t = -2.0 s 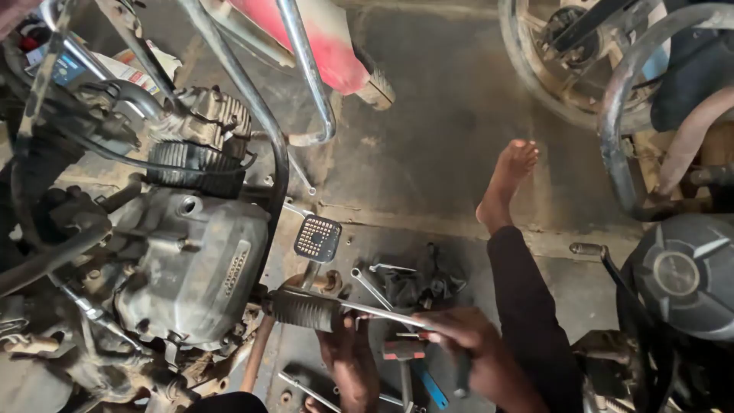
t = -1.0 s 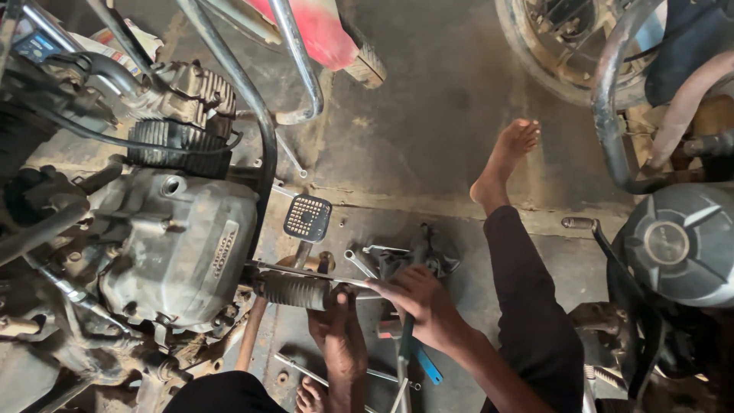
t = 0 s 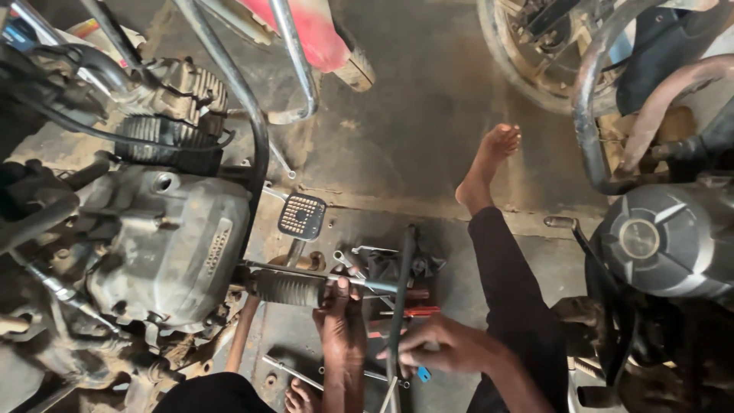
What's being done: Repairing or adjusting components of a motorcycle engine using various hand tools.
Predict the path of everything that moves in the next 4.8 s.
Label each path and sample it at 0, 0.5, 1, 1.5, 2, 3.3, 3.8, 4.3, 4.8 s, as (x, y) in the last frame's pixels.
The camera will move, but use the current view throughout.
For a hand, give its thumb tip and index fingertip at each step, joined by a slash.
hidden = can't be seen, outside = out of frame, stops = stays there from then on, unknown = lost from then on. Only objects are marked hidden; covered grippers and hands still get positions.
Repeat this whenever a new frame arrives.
T-handle socket wrench with teal grip: (342, 279) (341, 282) (339, 281) (337, 276) (332, 277) (327, 278) stops
left hand: (343, 283)/(334, 269) (342, 282)/(332, 276) (338, 279)/(321, 269) (343, 284)/(340, 266) (347, 283)/(348, 268) (330, 286)/(334, 269) (335, 283)/(335, 274) (328, 281)/(329, 265) (324, 280)/(327, 266)
right hand: (404, 362)/(384, 359) (415, 312)/(389, 286) (403, 312)/(392, 274) (394, 295)/(405, 295) (414, 308)/(400, 309) (400, 327)/(387, 316) (397, 306)/(390, 276) (406, 286)/(405, 263) (387, 325)/(387, 316)

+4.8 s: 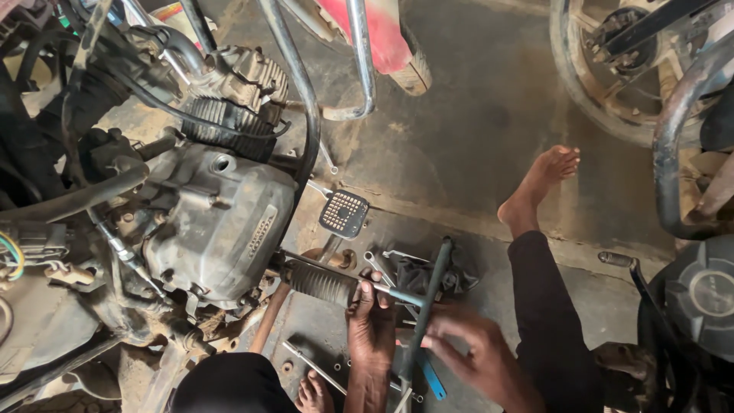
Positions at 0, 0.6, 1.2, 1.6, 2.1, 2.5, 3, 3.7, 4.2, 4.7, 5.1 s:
T-handle socket wrench with teal grip: (365, 282) (362, 287) (367, 285) (365, 283) (368, 283) (381, 295) (481, 308) (416, 239) (411, 227) (400, 227) (390, 226)
left hand: (363, 287)/(367, 273) (363, 291)/(372, 279) (375, 299)/(382, 294) (387, 317)/(395, 313) (394, 315)/(402, 314) (394, 329)/(404, 322) (379, 325)/(387, 322) (425, 259)/(423, 227) (418, 238)/(418, 221) (407, 237)/(408, 223) (400, 238)/(401, 224)
right hand: (425, 344)/(425, 334) (422, 330)/(421, 293) (431, 316)/(424, 288) (434, 309)/(424, 293) (430, 306)/(423, 299) (429, 313)/(425, 300) (554, 341)/(548, 325) (479, 252)/(473, 247) (459, 241)/(455, 237) (449, 237)/(443, 232) (437, 238)/(431, 232)

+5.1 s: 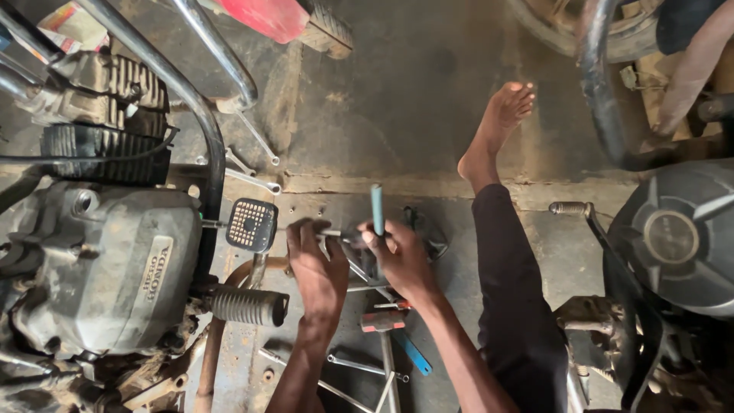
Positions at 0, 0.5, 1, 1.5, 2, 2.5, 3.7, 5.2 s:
left hand: (327, 242)/(325, 227) (325, 235)/(320, 232) (332, 225)/(334, 215) (331, 221)/(331, 217) (327, 222)/(326, 218) (320, 220)/(319, 214) (319, 220)/(319, 216) (311, 219)/(314, 215)
right hand: (365, 236)/(360, 229) (374, 224)/(377, 211) (393, 270)/(386, 271) (400, 279)/(382, 276) (380, 254)/(383, 206) (391, 235)/(398, 207) (421, 238)/(397, 207) (386, 246)/(385, 222)

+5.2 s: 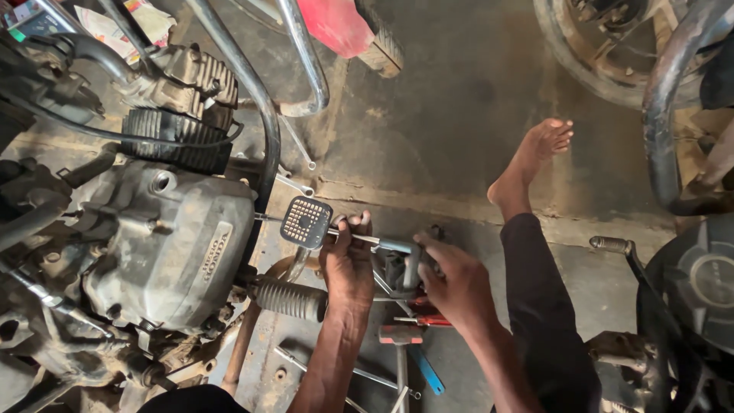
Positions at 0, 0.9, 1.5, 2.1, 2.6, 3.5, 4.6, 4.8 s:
T-handle socket wrench with teal grip: (349, 235) (357, 240) (357, 242) (351, 246) (355, 247) (353, 249) stops
left hand: (341, 226)/(344, 222) (343, 226)/(344, 226) (341, 229)/(345, 228) (332, 230)/(337, 232) (329, 230)/(336, 225) (327, 234)/(339, 230) (322, 238)/(332, 233) (322, 237)/(332, 225)
right hand: (419, 259)/(420, 236) (421, 239)/(408, 251) (426, 243)/(413, 264) (417, 284)/(405, 251) (420, 240)/(397, 256) (410, 258)/(413, 245) (412, 312)/(391, 260) (415, 300)/(402, 240)

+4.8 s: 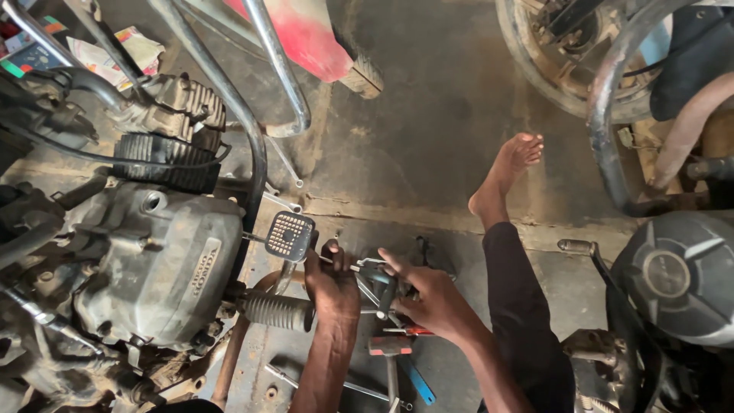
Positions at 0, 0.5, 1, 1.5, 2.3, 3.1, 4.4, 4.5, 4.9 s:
T-handle socket wrench with teal grip: (335, 263) (336, 259) (345, 257) (348, 254) (338, 252) (342, 249) (351, 241) stops
left hand: (306, 247)/(316, 235) (313, 246)/(334, 235) (343, 248)/(352, 236) (344, 247)/(349, 238) (338, 243)/(339, 233) (336, 238)/(342, 227) (344, 229)/(350, 219) stops
right hand: (396, 304)/(382, 246) (397, 251)/(381, 261) (404, 266)/(401, 254) (402, 258)/(402, 242) (391, 262)/(387, 245) (400, 271)/(393, 258) (409, 268)/(401, 256) stops

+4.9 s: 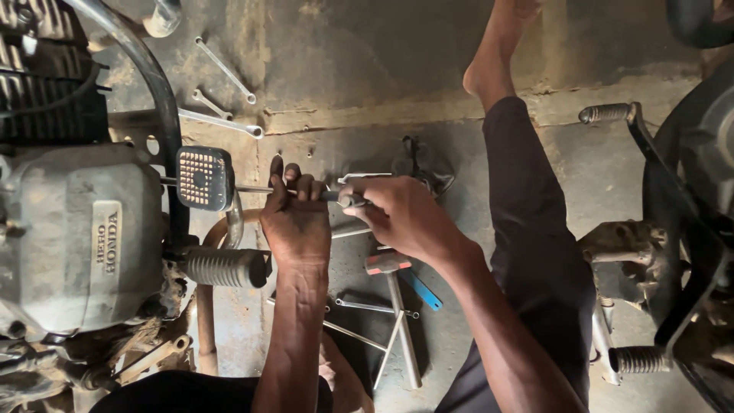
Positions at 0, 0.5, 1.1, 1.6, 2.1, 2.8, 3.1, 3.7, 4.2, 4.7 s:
T-handle socket wrench with teal grip: (278, 190) (278, 188) (275, 183) (276, 184) (262, 190) (268, 192) (274, 192) (271, 197) stops
left hand: (270, 175)/(274, 158) (260, 173)/(265, 156) (257, 176)/(265, 154) (254, 173)/(266, 157) (250, 181)/(264, 162) (250, 180)/(263, 162) (250, 183)/(263, 162) (259, 186)/(269, 162) (264, 191)/(275, 163) (292, 209)/(310, 184)
right hand: (353, 210)/(346, 200) (340, 184)/(340, 156) (333, 166)/(329, 148) (354, 175)/(357, 117) (330, 194)/(338, 183) (329, 153)/(324, 185) (339, 188)/(313, 169) (348, 212)/(306, 199) (351, 209)/(302, 197) (334, 214)/(283, 188)

